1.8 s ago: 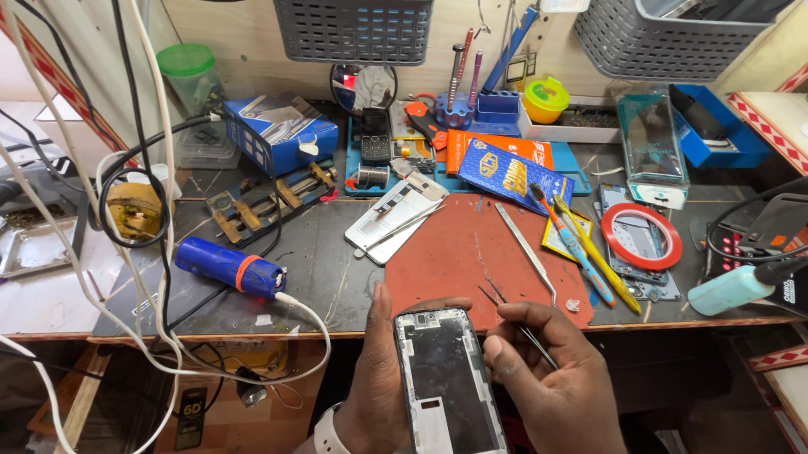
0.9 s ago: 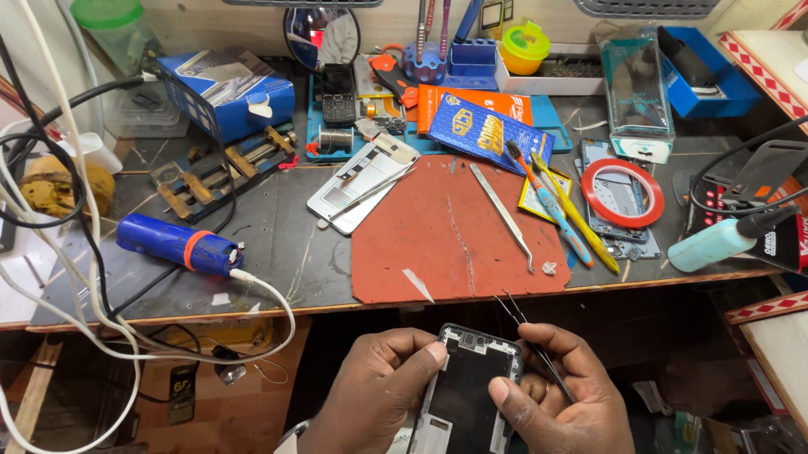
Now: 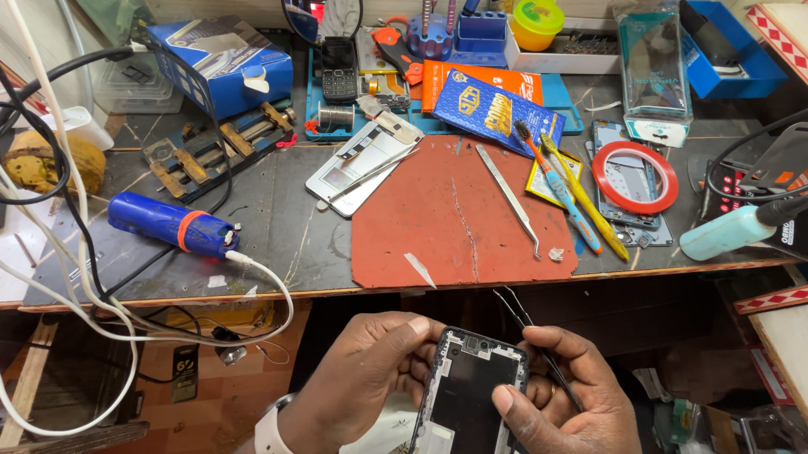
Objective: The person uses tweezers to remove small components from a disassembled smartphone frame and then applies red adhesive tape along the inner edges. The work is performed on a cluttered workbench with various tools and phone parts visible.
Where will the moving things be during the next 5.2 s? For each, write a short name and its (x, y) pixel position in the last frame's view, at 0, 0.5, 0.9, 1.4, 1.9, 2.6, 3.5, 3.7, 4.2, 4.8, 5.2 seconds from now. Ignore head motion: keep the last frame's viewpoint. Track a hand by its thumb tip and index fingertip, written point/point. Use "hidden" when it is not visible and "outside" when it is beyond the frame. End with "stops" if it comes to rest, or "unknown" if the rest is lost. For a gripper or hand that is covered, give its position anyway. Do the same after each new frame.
smartphone frame with black panel: (466, 404) (467, 401) (470, 399) (473, 400) (474, 400) (480, 393) (474, 385) (472, 382) (441, 337) (388, 222) (397, 218)
black tweezers: (540, 349) (540, 347) (544, 346) (549, 349) (551, 351) (558, 329) (546, 322) (547, 322) (557, 284) (509, 209) (509, 209)
left hand: (426, 325)/(458, 346) (436, 341)/(456, 345) (431, 359)/(447, 359) (435, 398)/(419, 405) (432, 393)/(420, 401) (424, 387)/(429, 376) (434, 419)/(452, 375) (435, 417)/(457, 377) (419, 354)/(429, 316) (381, 225)/(376, 181) (413, 224)/(368, 180)
right hand: (511, 391)/(534, 343) (512, 389)/(531, 339) (514, 392)/(535, 338) (516, 392)/(539, 340) (513, 388)/(540, 336) (530, 369)/(556, 319) (520, 354)/(538, 307) (525, 356)/(539, 312) (522, 315)/(531, 269) (565, 192)/(587, 170) (605, 179)/(616, 182)

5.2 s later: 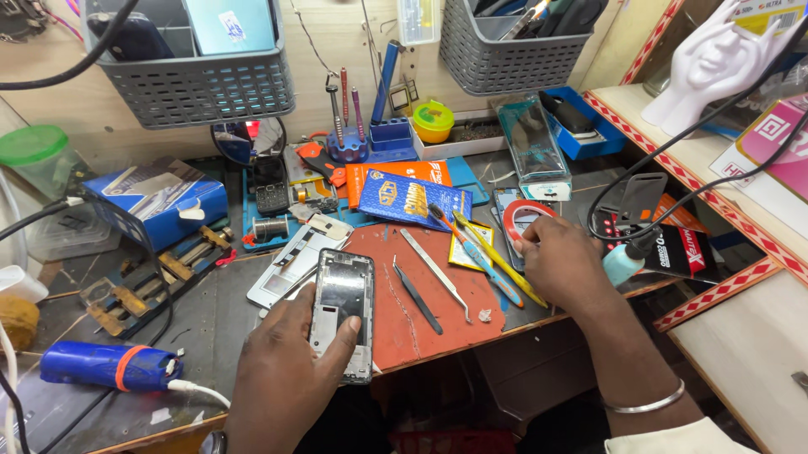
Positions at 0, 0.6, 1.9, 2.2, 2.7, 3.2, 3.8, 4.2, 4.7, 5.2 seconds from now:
red tape roll: (533, 227) (530, 190) (459, 448) (451, 440) outside (447, 452) (455, 438) (449, 450) (452, 444) (448, 443)
left hand: (353, 321)/(309, 287) (355, 352)/(327, 302) (410, 420)/(418, 409) (409, 416)/(429, 417) (422, 444)/(428, 420) (399, 410)/(416, 405) (414, 441)/(418, 385) (409, 421)/(417, 412) (420, 429)/(421, 419) outside/(425, 451)
right hand: (518, 242)/(529, 241) (543, 220)/(539, 207) outside/(466, 419) outside/(459, 399) outside/(461, 400) outside/(459, 397) outside/(470, 392) outside/(460, 393) outside/(465, 397) (493, 446)/(498, 433)

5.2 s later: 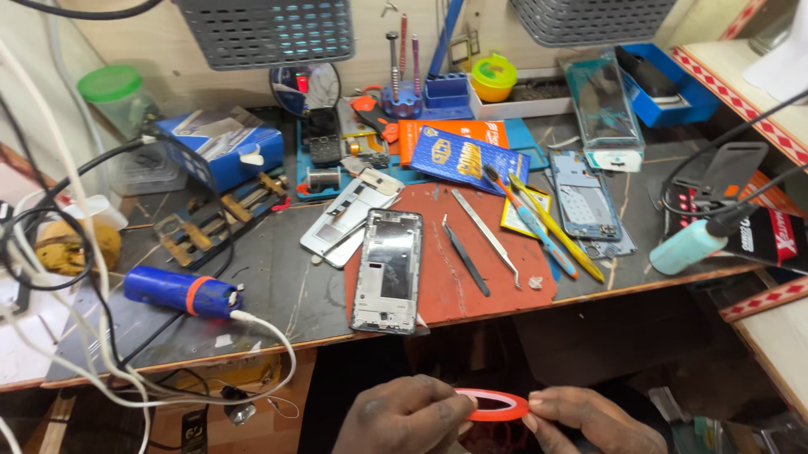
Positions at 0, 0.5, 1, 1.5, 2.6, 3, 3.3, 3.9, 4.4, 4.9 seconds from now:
smartphone frame with black panel: (388, 271) (388, 271) (388, 271) (393, 268) (460, 373) (444, 346) (450, 346) (452, 364) (441, 368) (459, 325)
red tape roll: (486, 405) (480, 381) (532, 379) (521, 402) (520, 405) (537, 390) (512, 400) (531, 408) (584, 412) (493, 450)
left hand: (465, 420)/(466, 409) (463, 416)/(463, 394) (412, 294)/(352, 246) (392, 267)/(379, 240) (435, 385)/(439, 362) (448, 377)/(442, 342) (462, 382)/(449, 346) (448, 383)/(429, 324) (412, 363)/(378, 295) (446, 335)/(406, 276)
right hand: (530, 414)/(537, 402) (504, 425)/(519, 386) (502, 414)/(507, 396) (495, 432)/(520, 393) (494, 421)/(519, 365) (502, 425)/(566, 367) (486, 423)/(534, 356) (505, 432)/(549, 365) (573, 436)/(591, 389) (512, 445)/(513, 423)

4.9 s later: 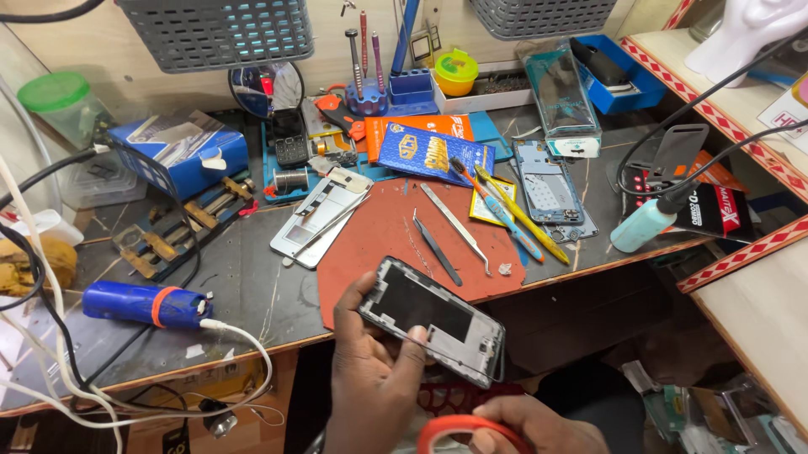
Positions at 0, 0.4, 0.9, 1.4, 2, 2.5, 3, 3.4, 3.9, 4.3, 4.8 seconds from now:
smartphone frame with black panel: (432, 322) (430, 316) (385, 257) (380, 262) stops
red tape roll: (473, 443) (501, 416) (557, 349) (504, 361) (500, 398) (522, 408) (504, 406) (512, 412) (521, 419) (528, 423) (510, 427)
left hand: (418, 332)/(376, 275) (409, 334)/(365, 271) (363, 265)/(319, 210) (447, 346)/(436, 307) (432, 345)/(429, 338) (409, 351)/(386, 336) (472, 417)/(450, 371) (482, 415)/(474, 407) (468, 413)/(458, 418) (493, 422)/(466, 437) (485, 426)/(466, 421)
right hand: (491, 436)/(493, 414) (512, 418)/(511, 388) (585, 378)/(583, 329) (513, 402)/(518, 342) (505, 395)/(512, 362) (517, 402)/(510, 387) (508, 412)/(502, 391) (492, 420)/(490, 400) (488, 424)/(492, 412) (522, 440)/(529, 445) (507, 448)/(495, 426)

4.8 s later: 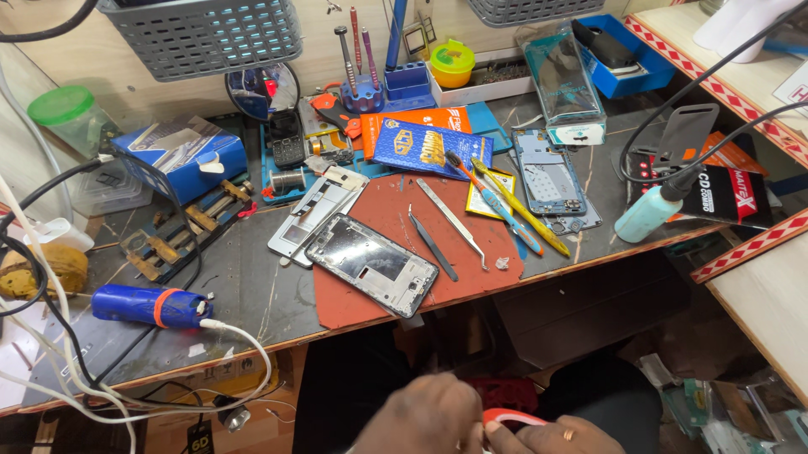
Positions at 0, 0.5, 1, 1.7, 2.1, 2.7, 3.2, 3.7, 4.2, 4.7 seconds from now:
red tape roll: (515, 426) (486, 441) (488, 435) (481, 426) (491, 418) (492, 421) (487, 407) (591, 302) (573, 304) (551, 306)
strip of red tape: hidden hidden hidden hidden hidden hidden hidden hidden (407, 388) (431, 397)
left hand: (481, 425)/(462, 420) (471, 447)/(462, 433) (471, 437)/(459, 431) (476, 423)/(458, 422) (481, 430)/(468, 427) (482, 427)/(465, 426) (479, 421)/(476, 423) (360, 337)/(392, 347) (316, 336)/(404, 348) (392, 363)/(448, 379)
right hand: (512, 448)/(499, 426) (518, 435)/(508, 390) (514, 427)/(499, 367) unknown

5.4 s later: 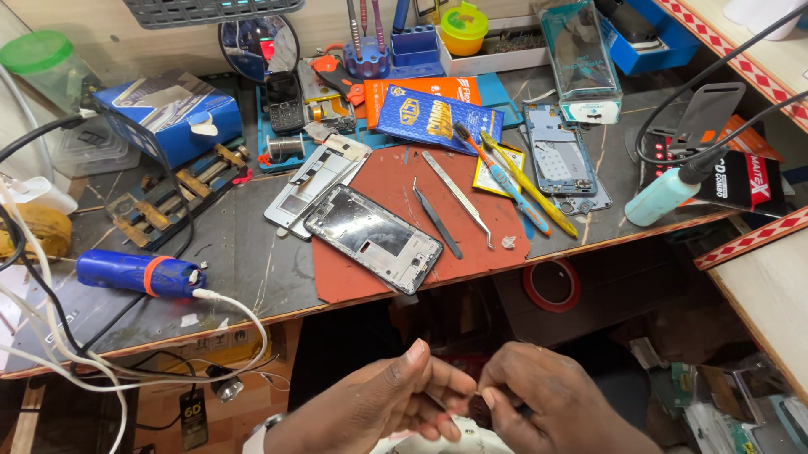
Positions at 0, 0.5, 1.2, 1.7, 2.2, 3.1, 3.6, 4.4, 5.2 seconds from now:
smartphone frame with black panel: (374, 238) (374, 238) (382, 240) (388, 244) (384, 252) (367, 250) (343, 256) (340, 259) (355, 258)
strip of red tape: (472, 396) (490, 391) (508, 386) (509, 388) (495, 377) (376, 312) (391, 292) (382, 336) (372, 326)
left hand: (413, 340)/(470, 393) (377, 373)/(403, 315) (332, 260)/(344, 246) (336, 269)/(389, 210) (373, 300)/(354, 256) (361, 296)/(346, 285) (345, 303)/(330, 291) (333, 343)/(336, 295) (376, 332)/(363, 300)
right hand: (489, 395)/(499, 392) outside/(624, 441) (564, 393)/(572, 373) (557, 394)/(559, 376) (539, 386)/(540, 367) (472, 296)/(434, 263) (486, 270)/(451, 274) (438, 314)/(444, 311) (411, 315)/(423, 315)

